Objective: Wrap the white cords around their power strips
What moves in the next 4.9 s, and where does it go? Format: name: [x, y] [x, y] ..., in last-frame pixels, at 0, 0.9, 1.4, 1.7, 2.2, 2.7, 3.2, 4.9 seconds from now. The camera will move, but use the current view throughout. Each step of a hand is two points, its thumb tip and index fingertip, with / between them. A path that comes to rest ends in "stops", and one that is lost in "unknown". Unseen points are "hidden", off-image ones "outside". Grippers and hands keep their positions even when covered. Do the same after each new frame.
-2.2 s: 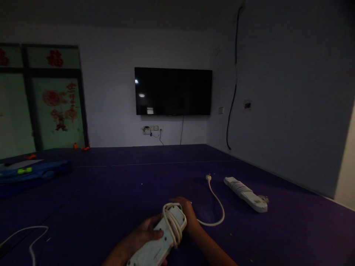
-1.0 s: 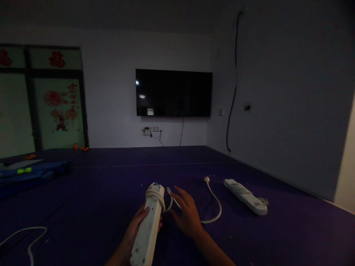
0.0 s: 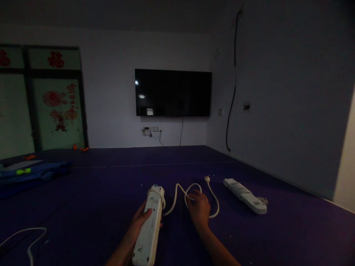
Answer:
white power strip with cord: [149, 226] [160, 236] [147, 223] [149, 225] [161, 237] [155, 228] [143, 217] [148, 222]
left hand: [154, 209]/[152, 201] [160, 232]/[162, 207] [150, 206]/[149, 198] [152, 208]/[153, 202] [160, 234]/[159, 205] [157, 218]/[161, 211] [142, 205]/[148, 209] [150, 208]/[152, 209]
right hand: [188, 196]/[188, 197] [181, 201]/[178, 202] [191, 196]/[187, 193] [179, 204]/[171, 194] [174, 206]/[169, 205] [191, 192]/[190, 190] [167, 215]/[162, 211] [165, 219]/[162, 222]

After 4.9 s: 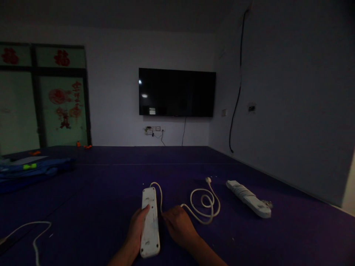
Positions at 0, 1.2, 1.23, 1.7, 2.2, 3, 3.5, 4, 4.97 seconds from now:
white power strip with cord: [150, 221] [150, 221] [150, 221] [150, 221] [151, 222] [144, 220] [133, 210] [122, 215] [117, 217]
left hand: [152, 206]/[154, 208] [151, 207]/[153, 209] [151, 207]/[153, 209] [152, 207]/[153, 209] [149, 205]/[153, 211] [150, 202]/[151, 202] [141, 207]/[135, 196] [133, 211]/[127, 205] [172, 163]/[168, 157]
right hand: [167, 219]/[164, 222] [167, 220]/[163, 221] [167, 220]/[162, 220] [167, 220]/[163, 222] [167, 220]/[163, 221] [168, 216]/[164, 218] [180, 207]/[175, 206] [188, 205]/[186, 206] unknown

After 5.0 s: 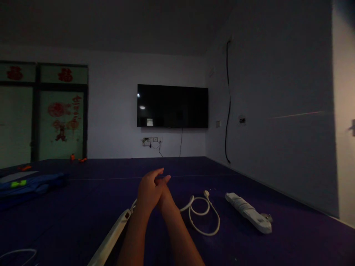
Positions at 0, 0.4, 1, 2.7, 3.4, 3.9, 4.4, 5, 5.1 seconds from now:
white power strip with cord: [113, 238] [88, 241] [89, 240] [97, 233] [96, 239] [94, 240] [84, 256] [133, 228] [142, 225]
left hand: [169, 176]/[166, 170] [183, 227]/[182, 206] [142, 164]/[142, 159] [177, 179]/[166, 152] [152, 169]/[152, 170] [120, 167]/[122, 166] [101, 173]/[103, 167] [100, 170]/[102, 166] [98, 169]/[100, 166]

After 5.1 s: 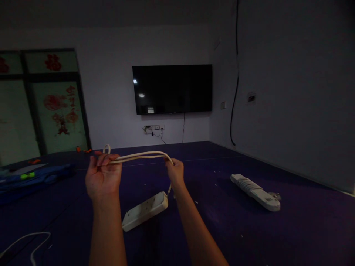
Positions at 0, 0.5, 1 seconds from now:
white power strip with cord: [145, 211] [180, 204] [178, 194]
left hand: [93, 158]/[93, 155] [55, 166]/[55, 171] [109, 160]/[108, 160]
right hand: [165, 157]/[168, 167] [202, 158]/[198, 168] [213, 153]/[200, 163]

